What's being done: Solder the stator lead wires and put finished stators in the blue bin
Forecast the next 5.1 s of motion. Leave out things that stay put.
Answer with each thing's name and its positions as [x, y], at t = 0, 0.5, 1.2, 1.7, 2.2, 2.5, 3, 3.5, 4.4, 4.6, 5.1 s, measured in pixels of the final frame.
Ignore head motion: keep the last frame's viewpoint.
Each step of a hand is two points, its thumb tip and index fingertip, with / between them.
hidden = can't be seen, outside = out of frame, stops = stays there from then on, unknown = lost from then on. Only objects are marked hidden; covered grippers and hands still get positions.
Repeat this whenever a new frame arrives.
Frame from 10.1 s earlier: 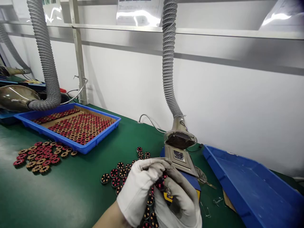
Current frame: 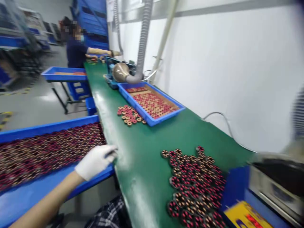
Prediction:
metal-rimmed stator with copper windings: hidden [189, 165] outside outside outside outside outside outside outside outside outside
left hand: [114, 155]/[117, 149] [187, 161]/[190, 160] outside outside outside outside outside outside outside outside outside

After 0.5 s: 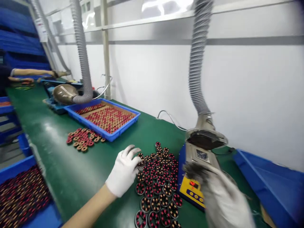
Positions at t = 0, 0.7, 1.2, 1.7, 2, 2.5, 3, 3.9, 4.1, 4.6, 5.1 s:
metal-rimmed stator with copper windings: [140, 166] [218, 185] [210, 189] [205, 180] [211, 191] [209, 180] [210, 170] [200, 168] [201, 169] [203, 171] [211, 175]
left hand: [138, 163]/[140, 162] [208, 187]/[225, 178] [190, 184]/[214, 181] [193, 181]/[210, 174] [204, 197]/[202, 175] [199, 174]/[210, 174] [210, 182]/[217, 168] [189, 159]/[196, 154] [193, 168]/[200, 166] [193, 167]/[202, 170] [194, 169]/[205, 167]
right hand: [199, 174]/[191, 166] [233, 203]/[226, 173] [218, 182]/[220, 188] [213, 181]/[210, 174] [226, 196]/[218, 182] [262, 191]/[270, 200] [213, 174]/[208, 161] [210, 173]/[199, 161] [209, 174]/[197, 161] [216, 176]/[206, 162] [226, 181]/[212, 165]

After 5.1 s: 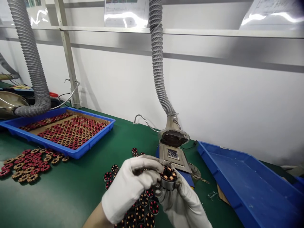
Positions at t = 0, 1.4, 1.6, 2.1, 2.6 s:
metal-rimmed stator with copper windings: [168, 177] [162, 177] [160, 176] [156, 178] [157, 177]
left hand: [154, 174]/[162, 170] [156, 168]/[157, 155] [147, 165]/[147, 156] [146, 156]/[143, 148] [155, 164]/[155, 153]
right hand: [178, 180]/[170, 165] [156, 175]/[167, 186] [153, 176]/[162, 183] [153, 176]/[163, 189] [153, 177]/[163, 187]

